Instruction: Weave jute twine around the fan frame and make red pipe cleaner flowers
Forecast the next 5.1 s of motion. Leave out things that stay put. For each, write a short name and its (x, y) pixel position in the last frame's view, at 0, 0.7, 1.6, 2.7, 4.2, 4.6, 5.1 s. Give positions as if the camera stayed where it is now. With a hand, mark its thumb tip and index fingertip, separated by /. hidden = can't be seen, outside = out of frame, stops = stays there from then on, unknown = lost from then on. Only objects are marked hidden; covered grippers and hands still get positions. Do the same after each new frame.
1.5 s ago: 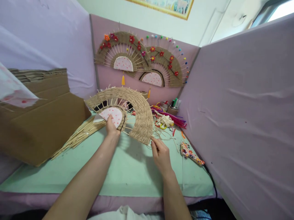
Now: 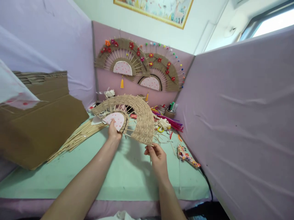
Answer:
jute-woven fan frame with pink dotted center: (125, 114) (133, 105) (125, 101) (121, 101) (123, 102) (122, 101) (118, 100)
loose strand of jute twine: (157, 139) (151, 142) (152, 140) (156, 138) (154, 140) (154, 140) (156, 138)
left hand: (115, 119)/(117, 116) (127, 120)/(130, 114) (126, 122)/(129, 116) (119, 118)/(122, 110) (125, 122)/(126, 113) (125, 122)/(125, 113) (120, 120)/(121, 111)
right hand: (150, 146)/(147, 145) (168, 137)/(161, 143) (170, 128)/(165, 131) (165, 124)/(164, 124) (163, 119)/(164, 119) (165, 119)/(165, 119) (169, 121)/(168, 119)

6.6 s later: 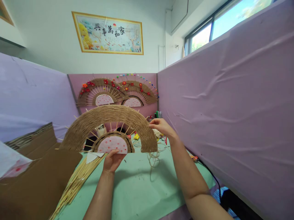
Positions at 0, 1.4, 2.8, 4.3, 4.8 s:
jute-woven fan frame with pink dotted center: (110, 129) (114, 130) (119, 132) (124, 134) (125, 135)
loose strand of jute twine: (153, 159) (151, 165) (147, 168) (143, 174) (141, 175)
left hand: (118, 149)/(119, 144) (122, 151)/(120, 147) (126, 153)/(125, 146) (128, 155)/(128, 146) (128, 156)/(129, 145)
right hand: (149, 126)/(150, 126) (140, 114)/(141, 115) (124, 109)/(125, 109) (95, 113)/(96, 111) (89, 124)/(87, 122)

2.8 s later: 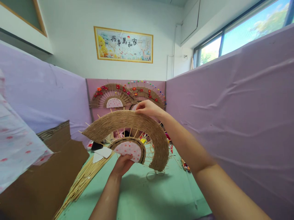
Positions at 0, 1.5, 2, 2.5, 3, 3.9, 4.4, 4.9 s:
jute-woven fan frame with pink dotted center: (128, 134) (132, 136) (133, 138) (133, 137) (133, 137) (116, 130) stops
loose strand of jute twine: (155, 174) (150, 179) (149, 180) (150, 179) (150, 179) (159, 160) stops
left hand: (133, 156)/(133, 149) (135, 159)/(136, 149) (135, 159)/(137, 149) (136, 160)/(137, 149) (137, 160)/(137, 149) (123, 149)/(120, 141) (122, 148)/(120, 141) (121, 148)/(119, 141)
right hand: (136, 113)/(136, 113) (110, 115)/(110, 113) (104, 124)/(102, 122) unknown

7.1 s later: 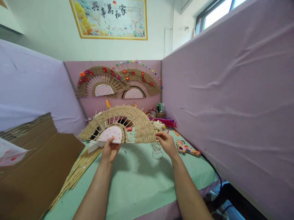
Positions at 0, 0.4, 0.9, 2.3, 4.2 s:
jute-woven fan frame with pink dotted center: (118, 124) (112, 135) (113, 139) (120, 146) (111, 160)
loose strand of jute twine: (157, 149) (151, 145) (150, 148) (153, 150) (147, 150)
left hand: (114, 137)/(112, 131) (105, 147)/(105, 140) (104, 150)/(104, 142) (104, 154)/(106, 145) (89, 159)/(96, 147)
right hand: (156, 136)/(155, 136) (149, 151)/(149, 153) (148, 157)/(150, 158) (150, 150)/(152, 152) (130, 138)/(133, 135)

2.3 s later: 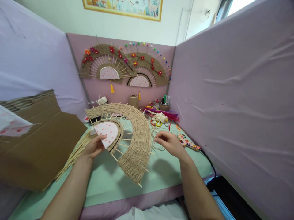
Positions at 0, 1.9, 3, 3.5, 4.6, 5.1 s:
jute-woven fan frame with pink dotted center: (122, 132) (113, 144) (109, 140) (109, 145) (108, 147) (113, 149)
loose strand of jute twine: (158, 139) (153, 139) (148, 133) (146, 135) (147, 135) (150, 131)
left hand: (107, 138)/(109, 129) (92, 140)/(98, 130) (92, 135)/(99, 135) (93, 137)/(100, 136) (94, 138)/(100, 136) (97, 141)/(101, 139)
right hand: (155, 139)/(156, 141) (137, 125)/(139, 123) (135, 116)/(136, 113) (135, 117)/(135, 114) (137, 116)/(138, 114) (140, 115)/(140, 112)

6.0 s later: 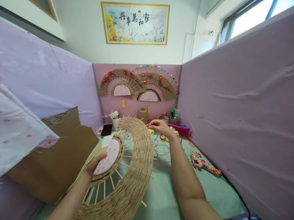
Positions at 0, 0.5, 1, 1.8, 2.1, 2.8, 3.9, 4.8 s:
jute-woven fan frame with pink dotted center: (122, 163) (123, 165) (127, 167) (129, 168) (132, 170) (133, 170) (123, 168) (125, 179)
left hand: (107, 156)/(111, 154) (109, 157)/(112, 156) (113, 159)/(117, 158) (115, 159)/(120, 157) (119, 160)/(123, 156) (119, 161)/(124, 156) (113, 153)/(116, 145) (113, 162)/(115, 156)
right hand: (149, 127)/(149, 128) (150, 126)/(149, 127) (151, 127)/(151, 128) (152, 127)/(152, 127) (154, 127)/(154, 124) (154, 126)/(153, 125) (155, 132)/(154, 130) (153, 129)/(152, 127)

